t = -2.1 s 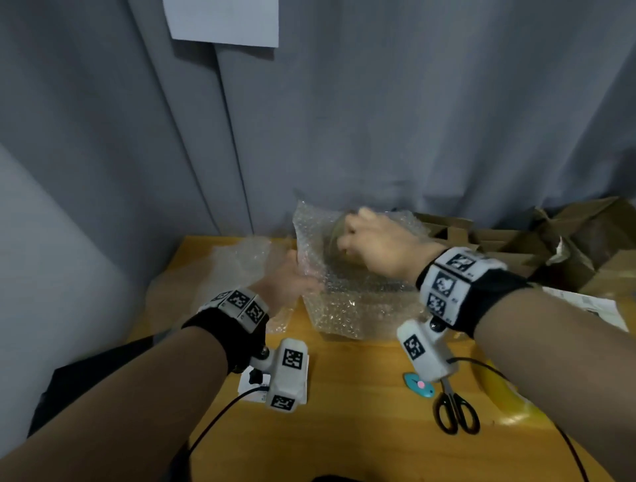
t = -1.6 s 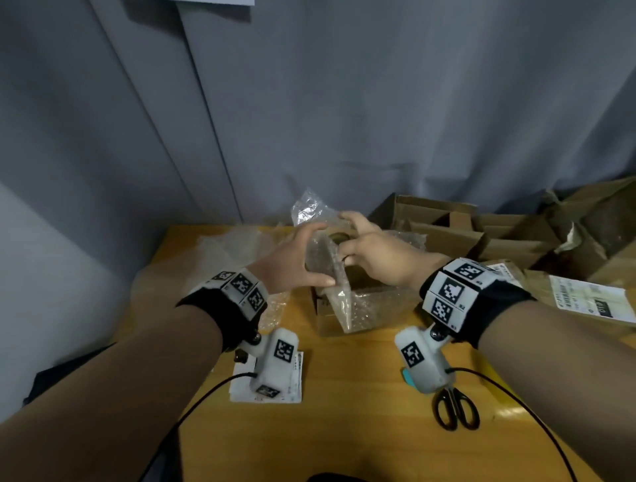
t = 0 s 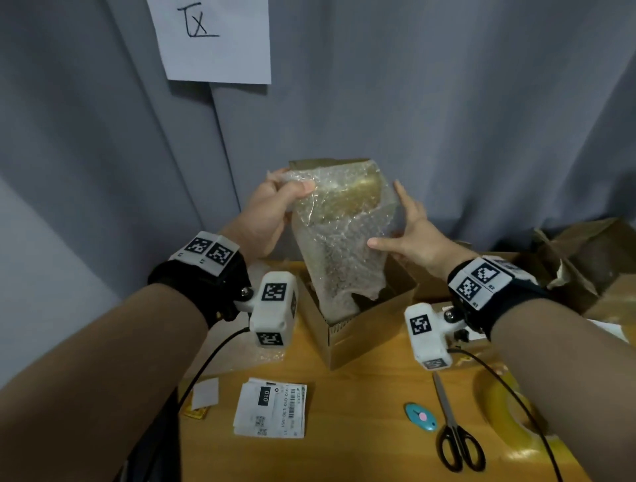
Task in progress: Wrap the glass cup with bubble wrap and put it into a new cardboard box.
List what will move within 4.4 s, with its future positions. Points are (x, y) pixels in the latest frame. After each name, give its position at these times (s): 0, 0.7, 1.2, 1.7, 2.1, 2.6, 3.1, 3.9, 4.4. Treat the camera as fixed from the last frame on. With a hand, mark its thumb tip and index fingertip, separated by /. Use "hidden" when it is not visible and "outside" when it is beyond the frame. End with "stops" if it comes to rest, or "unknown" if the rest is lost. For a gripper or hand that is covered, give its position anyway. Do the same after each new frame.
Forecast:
amber glass cup: (336, 189) (337, 179) (346, 174) (338, 177) (355, 227) (350, 267) (346, 285) (352, 299) (354, 313)
bubble wrap sheet: (343, 238) (351, 234) (360, 235) (367, 233) (381, 257) (366, 289) (352, 305) (358, 315) (353, 306)
left hand: (316, 182)/(300, 179) (314, 194)/(310, 169) (327, 184)/(306, 159) (320, 192)/(308, 163) (349, 258)/(328, 206) (351, 297)/(330, 254) (341, 306)/(330, 267) (352, 315)/(350, 279) (331, 339)/(331, 317)
right hand: (365, 244)/(389, 188) (455, 178)/(410, 211) (391, 285)/(387, 285) (397, 254)/(394, 250) (409, 222)/(399, 217) (352, 273)/(346, 247) (371, 314)/(337, 269) (372, 316)/(351, 284) (365, 309)/(363, 312)

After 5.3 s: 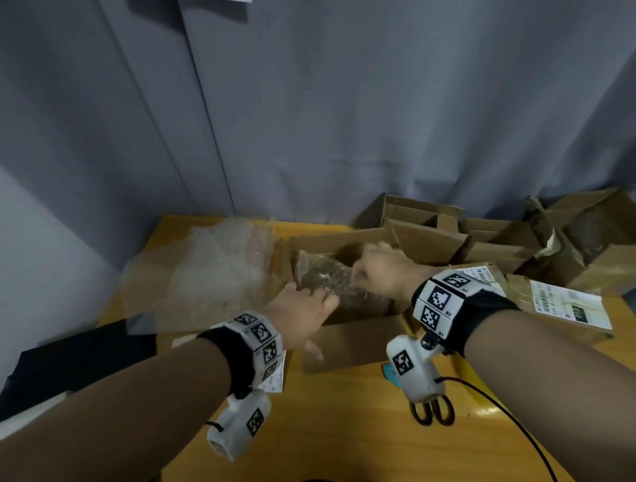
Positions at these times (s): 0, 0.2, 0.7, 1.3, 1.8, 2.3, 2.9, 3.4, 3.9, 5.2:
amber glass cup: (340, 282) (333, 276) (325, 285) (332, 292) (334, 296) stops
bubble wrap sheet: (333, 277) (326, 267) (321, 277) (330, 286) (334, 291) (344, 286) (338, 294) stops
bubble wrap sheet: (204, 275) (204, 275) (204, 275) (204, 275) (204, 275) (204, 275) (204, 275) (202, 271) (198, 272) (392, 205)
left hand: (325, 356)/(329, 300) (323, 360)/(332, 292) (305, 362)/(320, 295) (308, 357)/(326, 299) (318, 354)/(331, 280) (318, 352)/(329, 277) (254, 271)/(243, 242) (244, 322)/(254, 301) (236, 295)/(249, 287) (297, 122)/(321, 212)
right hand: (354, 277)/(352, 282) (356, 252)/(353, 234) (324, 314)/(335, 270) (332, 318)/(334, 302) (348, 311)/(339, 270) (332, 307)/(337, 279) (315, 232)/(312, 236) (311, 241)/(306, 236) (320, 248)/(314, 239) (478, 163)/(486, 155)

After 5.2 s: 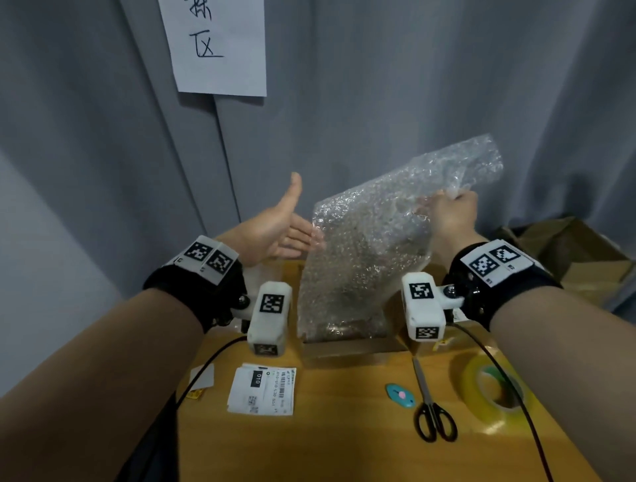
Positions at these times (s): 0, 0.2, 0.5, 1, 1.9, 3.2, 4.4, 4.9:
bubble wrap sheet: (378, 234) (359, 235) (353, 226) (339, 212) (345, 220) (333, 291) (343, 306) (342, 308)
left hand: (302, 176)/(322, 241) (324, 207)/(319, 215) (299, 174)/(297, 185) (294, 146)/(295, 152) (278, 152)/(267, 161) (299, 264)/(303, 264) (310, 305)/(312, 291) (339, 323)/(346, 307)
right hand: (440, 199)/(447, 193) (389, 197)/(429, 193) (408, 208)/(445, 183) (408, 176)/(409, 182) (396, 185)/(395, 193) (384, 270)/(383, 231) (361, 298)/(357, 282) (364, 324)/(360, 319)

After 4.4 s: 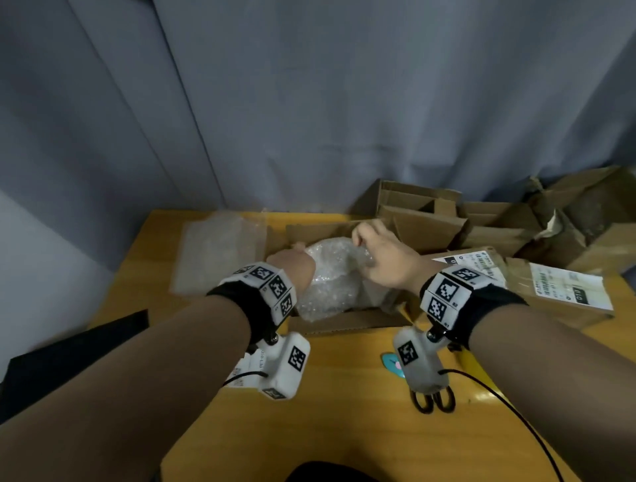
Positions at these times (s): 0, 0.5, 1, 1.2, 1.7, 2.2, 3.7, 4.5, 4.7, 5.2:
plain cardboard box: (348, 293) (348, 293) (348, 293) (348, 293) (348, 293) (348, 293) (343, 284) (338, 290) (336, 295) (334, 303)
left hand: (297, 274)/(299, 256) (331, 295)/(340, 275) (337, 288)/(317, 294) (318, 303)/(333, 270) (321, 346)/(334, 272) (326, 344)/(339, 275) (265, 223)/(274, 221) (307, 269)/(312, 246) (309, 271)/(316, 246) (325, 295)/(301, 295)
right hand: (358, 268)/(353, 249) (360, 295)/(355, 287) (376, 299)/(364, 300) (361, 299)/(359, 290) (351, 341)/(342, 280) (335, 342)/(341, 269) (365, 250)/(357, 234) (344, 266)/(355, 277) (339, 290)/(351, 288) (361, 346)/(364, 309)

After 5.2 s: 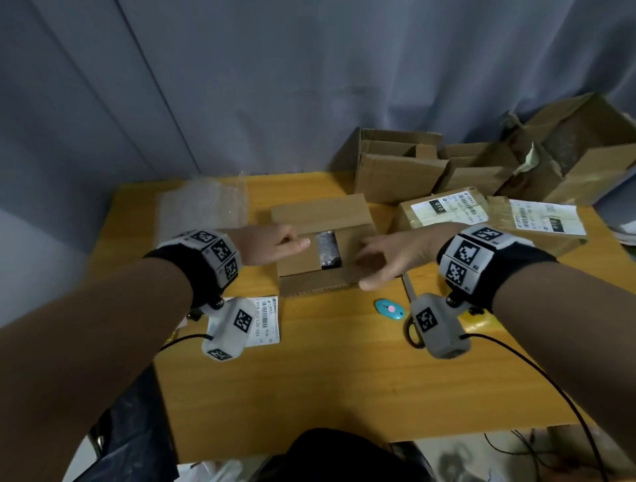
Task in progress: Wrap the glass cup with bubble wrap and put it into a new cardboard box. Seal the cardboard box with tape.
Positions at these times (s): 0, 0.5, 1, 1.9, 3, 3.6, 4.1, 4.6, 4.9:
plain cardboard box: (325, 248) (325, 245) (321, 231) (334, 222) (333, 239) stops
yellow tape roll: (461, 251) (461, 251) (461, 251) hidden (591, 265) (528, 147) (424, 151) (370, 165) (363, 166)
left hand: (316, 241)/(291, 250) (307, 244)/(294, 237) (323, 262)/(309, 223) (335, 234)/(330, 207) (454, 243)/(446, 239) (436, 168)/(410, 194) (349, 165)/(354, 176) (323, 115)/(329, 130) (301, 151)/(305, 164)
right hand: (356, 286)/(355, 256) (348, 233)/(361, 221) (334, 234)/(333, 209) (357, 235)/(352, 208) (492, 235)/(501, 240) (490, 110)/(467, 119) (423, 124)/(406, 147) (373, 188)/(380, 136) (351, 188)/(351, 130)

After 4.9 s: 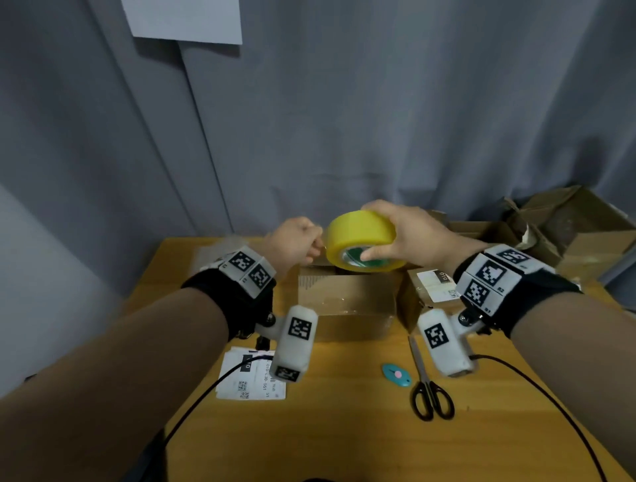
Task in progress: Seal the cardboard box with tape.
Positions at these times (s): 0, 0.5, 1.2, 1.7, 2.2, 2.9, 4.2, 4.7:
yellow tape roll: (364, 241) (337, 268) (349, 261) (347, 264) (331, 270) (333, 273) (334, 262) (365, 258)
left hand: (319, 224)/(321, 234) (313, 265)/(314, 272) (282, 241)/(280, 253) (287, 267)/(280, 282) (281, 269)/(277, 282) (293, 288)/(287, 300) (308, 281)/(297, 264) (307, 273)/(303, 277)
right hand: (358, 256)/(360, 210) (331, 276)/(334, 246) (326, 236)/(345, 243) (328, 232)/(343, 251) (301, 235)/(321, 243) (300, 244)/(304, 245) (342, 234)/(344, 247) (348, 232)/(366, 250)

